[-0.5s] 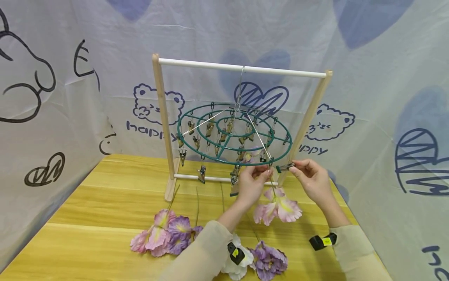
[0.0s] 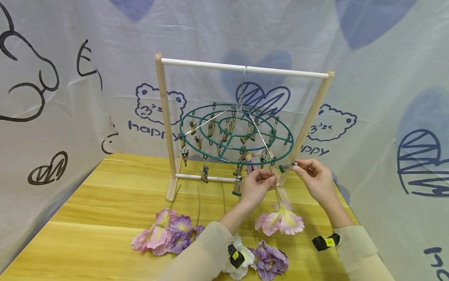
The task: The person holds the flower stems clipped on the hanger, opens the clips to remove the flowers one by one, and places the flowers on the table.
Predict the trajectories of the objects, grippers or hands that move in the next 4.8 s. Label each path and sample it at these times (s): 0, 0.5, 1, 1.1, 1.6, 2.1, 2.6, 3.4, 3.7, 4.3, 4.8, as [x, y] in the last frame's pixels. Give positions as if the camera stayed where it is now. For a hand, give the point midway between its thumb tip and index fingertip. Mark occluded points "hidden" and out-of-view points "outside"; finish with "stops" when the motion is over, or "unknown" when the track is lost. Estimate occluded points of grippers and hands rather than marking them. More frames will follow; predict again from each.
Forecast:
pink artificial flower: [281, 220] [279, 230] [282, 235] [282, 235] [282, 237] [286, 237] [286, 235] [276, 229] stops
left hand: [271, 175] [271, 182] [268, 188] [267, 189] [264, 196] [263, 200] [262, 199] [261, 196] [257, 194] [235, 168] [237, 145]
right hand: [290, 164] [293, 163] [294, 164] [293, 164] [293, 164] [294, 165] [296, 160] [297, 158] [295, 162] [267, 174] [251, 165]

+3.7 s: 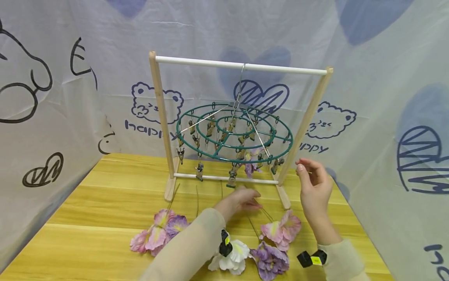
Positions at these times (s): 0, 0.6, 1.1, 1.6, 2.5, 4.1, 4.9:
small purple artificial flower: [251, 164] [251, 164] [251, 164] [250, 166] [248, 168] [253, 171] [253, 173]
left hand: [256, 193] [234, 168] [235, 144] [240, 136] [242, 133] [246, 139] unknown
right hand: [295, 161] [266, 174] [250, 165] [247, 153] [242, 145] [251, 152] [248, 154]

